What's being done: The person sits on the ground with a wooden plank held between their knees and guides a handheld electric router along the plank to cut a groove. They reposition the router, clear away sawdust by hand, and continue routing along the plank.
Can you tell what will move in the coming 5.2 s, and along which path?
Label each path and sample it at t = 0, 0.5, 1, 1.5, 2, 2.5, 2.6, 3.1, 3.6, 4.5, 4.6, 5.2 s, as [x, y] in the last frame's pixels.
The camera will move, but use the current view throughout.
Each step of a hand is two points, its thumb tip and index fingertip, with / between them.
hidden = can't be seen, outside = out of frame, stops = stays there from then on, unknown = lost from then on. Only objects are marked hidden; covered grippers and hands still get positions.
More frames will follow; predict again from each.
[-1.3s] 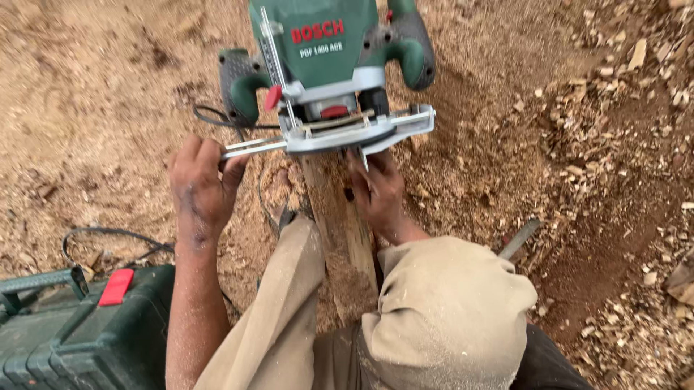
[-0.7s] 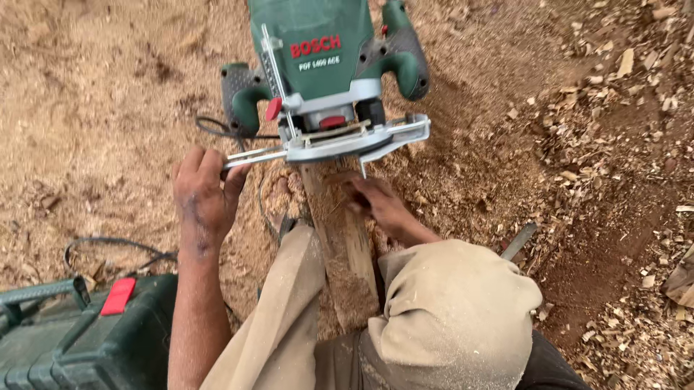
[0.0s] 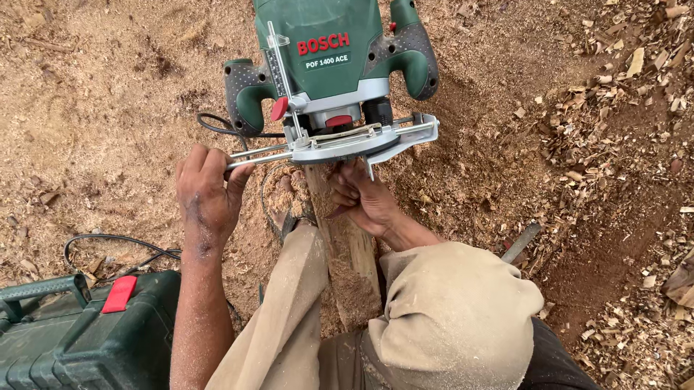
right hand: [353, 167]/[348, 176] [355, 162]/[349, 171] [342, 189]/[326, 182] [354, 165]/[343, 168] [356, 170]/[349, 169] [357, 172]/[349, 176] [365, 176]/[352, 179] [357, 184]/[353, 176] [359, 176]/[347, 162] [369, 176]/[352, 161] [369, 172]/[349, 157] [370, 195]/[354, 179]

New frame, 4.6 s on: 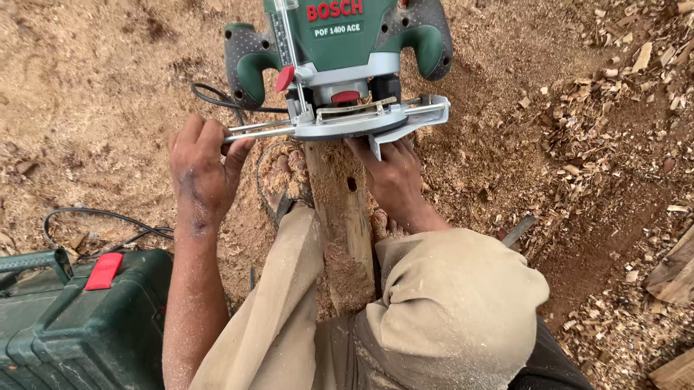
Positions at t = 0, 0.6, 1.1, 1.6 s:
right hand: [370, 154]/[350, 137] [369, 178]/[354, 161] [361, 156]/[354, 163] [355, 146]/[343, 153]

